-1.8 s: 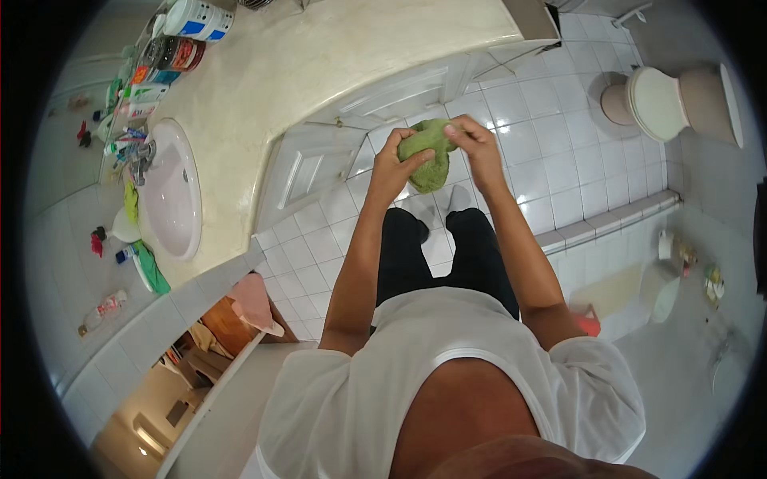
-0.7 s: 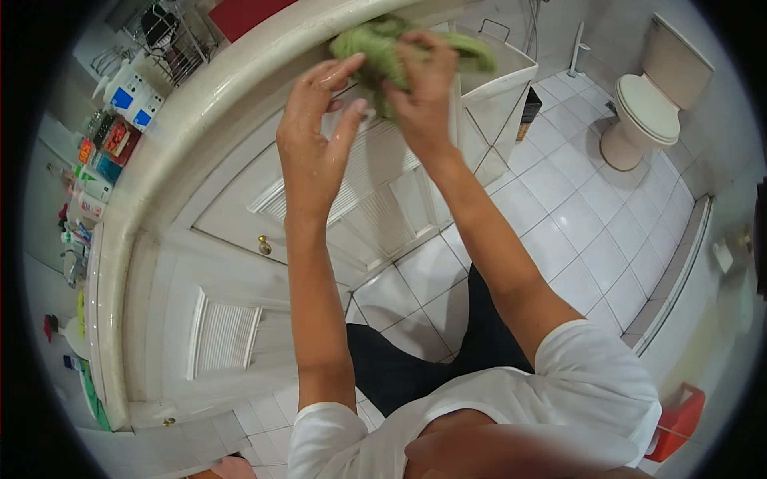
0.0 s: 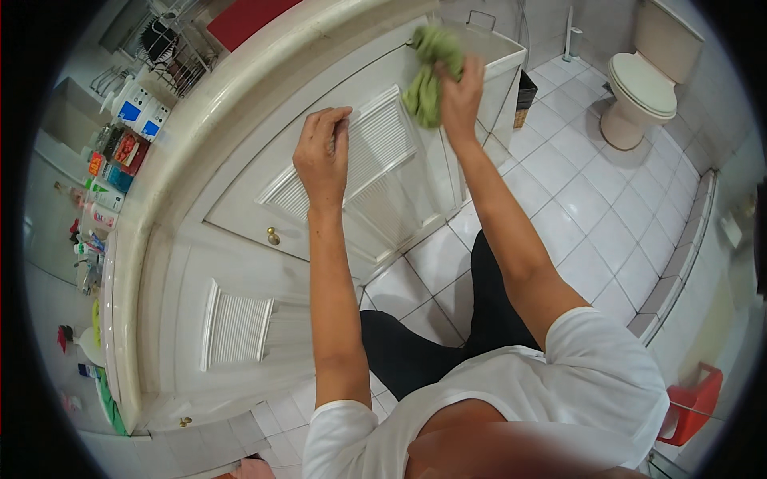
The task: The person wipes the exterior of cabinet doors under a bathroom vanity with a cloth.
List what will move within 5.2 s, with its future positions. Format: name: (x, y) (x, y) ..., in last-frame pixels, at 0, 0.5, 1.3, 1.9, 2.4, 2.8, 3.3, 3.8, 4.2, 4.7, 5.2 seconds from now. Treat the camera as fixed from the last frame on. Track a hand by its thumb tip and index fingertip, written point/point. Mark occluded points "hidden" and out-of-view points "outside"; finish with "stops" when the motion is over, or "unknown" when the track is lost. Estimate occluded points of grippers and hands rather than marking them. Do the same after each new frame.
green cloth: (431, 72) (427, 78) (410, 87) (381, 96) (320, 200) (412, 118) (368, 124) (403, 139) (450, 168) (436, 145) (436, 167)
left hand: (348, 119)/(349, 111) (348, 117)/(348, 109) (396, 109)/(396, 66) (351, 122)/(356, 95) (266, 191)/(262, 169) (345, 132)/(342, 107) (335, 129)/(339, 106) (321, 134)/(324, 123) (324, 125)/(325, 117) (306, 135)/(306, 129) (306, 132)/(305, 124)
right hand: (437, 69)/(450, 54) (431, 87)/(430, 65) (420, 102)/(398, 77) (379, 112)/(356, 101) (291, 190)/(264, 177) (363, 123)/(344, 96) (375, 123)/(349, 98) (400, 145)/(400, 114) (444, 176)/(460, 157) (425, 160)/(444, 132) (418, 185)/(436, 163)

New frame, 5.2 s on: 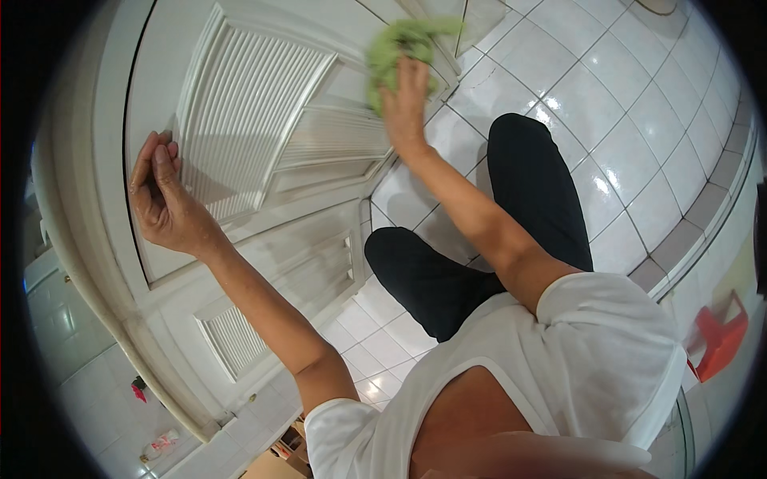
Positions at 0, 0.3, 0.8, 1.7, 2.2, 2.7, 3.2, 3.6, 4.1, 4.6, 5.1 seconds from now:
green cloth: (398, 53) (360, 26) (404, 116) (362, 96) (426, 122) (430, 130) (441, 112) (435, 127) (438, 133) (436, 134) (431, 129)
left hand: (158, 147)/(153, 136) (159, 135)/(154, 126) (167, 129)/(161, 116) (165, 145)/(160, 131) (160, 143)/(156, 130) (161, 143)/(155, 130) (161, 142)/(156, 128) (162, 139)/(160, 124) (161, 148)/(157, 134) (162, 139)/(160, 126) (162, 138)/(158, 122)
right hand: (381, 84)/(397, 49) (367, 66)/(357, 24) (408, 91)/(417, 89) (341, 97)/(358, 70) (424, 115)/(434, 106) (431, 118)/(431, 106) (428, 122)/(424, 99) (433, 120)/(425, 98) (441, 125)/(438, 96) (437, 124)/(420, 103) (430, 141)/(413, 111)

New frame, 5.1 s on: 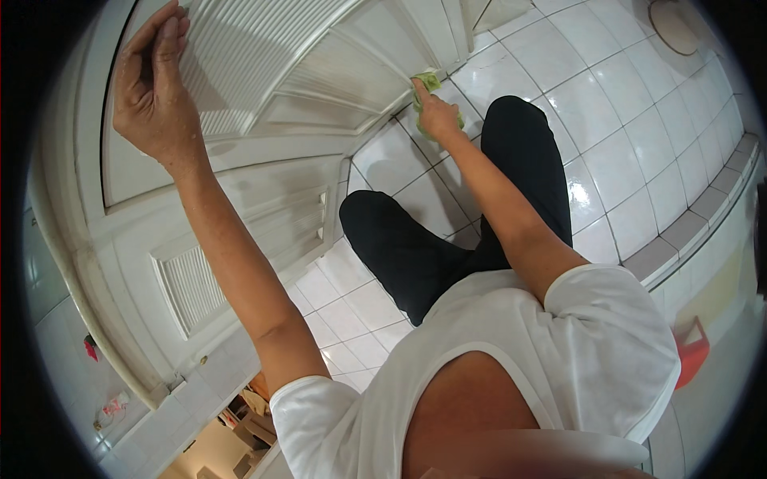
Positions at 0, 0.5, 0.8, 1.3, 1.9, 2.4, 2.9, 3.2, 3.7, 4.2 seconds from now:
green cloth: (430, 98) (441, 99) (432, 102) (481, 82) (449, 102) (446, 126) (421, 70) (367, 73) (344, 68) (378, 111)
left hand: (169, 28)/(171, 11) (173, 30)/(175, 13) (173, 33)/(173, 16) (175, 28)/(177, 12) (175, 29)/(175, 14) (175, 29)/(177, 12) (200, 9)/outside (143, 55)/(144, 46) (173, 27)/(174, 13) (372, 116)/(350, 102)
right hand: (427, 109)/(415, 77) (442, 98)/(425, 73) (434, 102)/(414, 79) (440, 87)/(419, 74) (436, 96)/(433, 66) (448, 101)/(446, 75) (438, 62)/(432, 34) (321, 93)/(312, 74) (314, 81)/(304, 60) (386, 82)/(382, 59)

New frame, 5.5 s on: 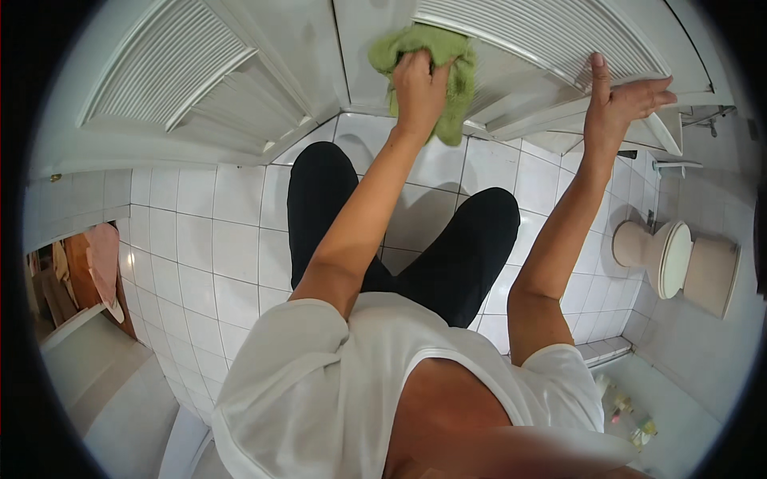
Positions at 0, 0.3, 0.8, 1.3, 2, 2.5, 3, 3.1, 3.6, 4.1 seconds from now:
green cloth: (431, 69) (401, 112) (409, 194) (420, 152) (410, 155) (408, 132) (413, 146) stops
left hand: (453, 55)/(436, 57) (414, 106)/(406, 109) (424, 150)/(415, 143) (417, 133)/(426, 139) (408, 116)/(400, 127) (423, 105)/(421, 103) (398, 124)/(406, 108) (388, 125)/(397, 105) stops

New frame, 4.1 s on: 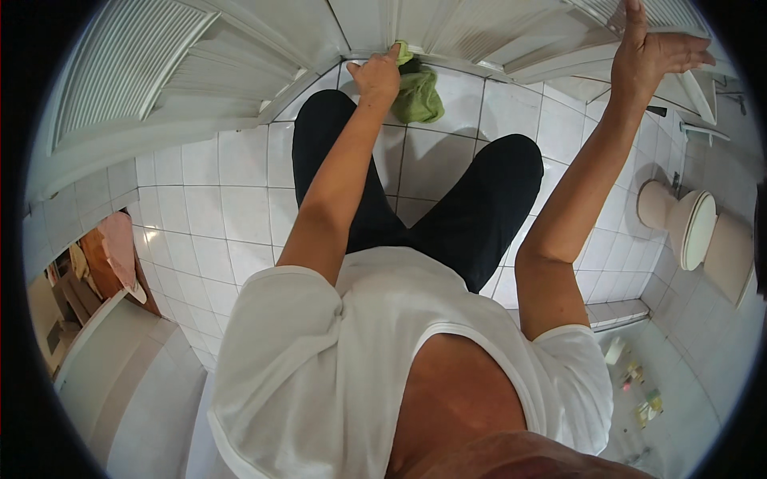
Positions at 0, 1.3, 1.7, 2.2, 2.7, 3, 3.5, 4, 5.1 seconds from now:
green cloth: (417, 90) outside outside hidden outside outside outside hidden outside
right hand: (637, 1)/(706, 47) outside/(693, 33) stops

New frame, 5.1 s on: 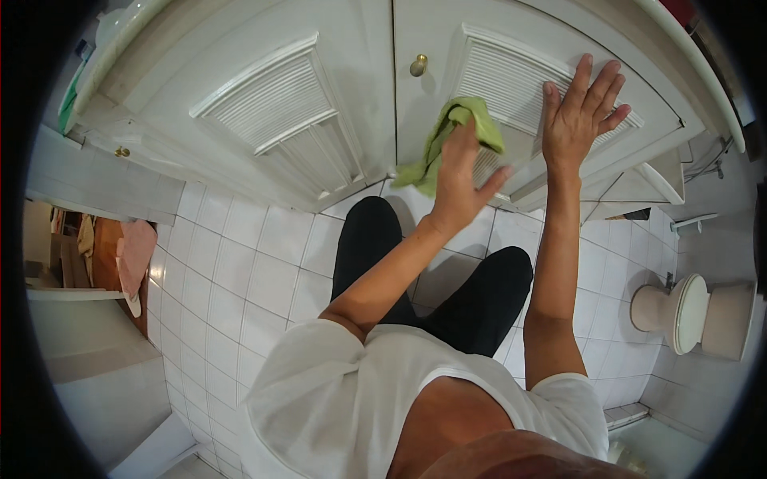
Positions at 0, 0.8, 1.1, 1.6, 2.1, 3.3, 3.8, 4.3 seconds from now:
green cloth: (448, 139) (417, 140) (425, 115) (391, 88) (405, 154) (404, 200) (401, 205) (420, 203)
left hand: (506, 161)/(479, 115) (476, 129)/(455, 102) (497, 109)/(471, 70) (461, 106)/(439, 61) (450, 143)/(427, 118) (394, 159)/(407, 160) (401, 164)/(415, 164) (457, 185)/(457, 181)

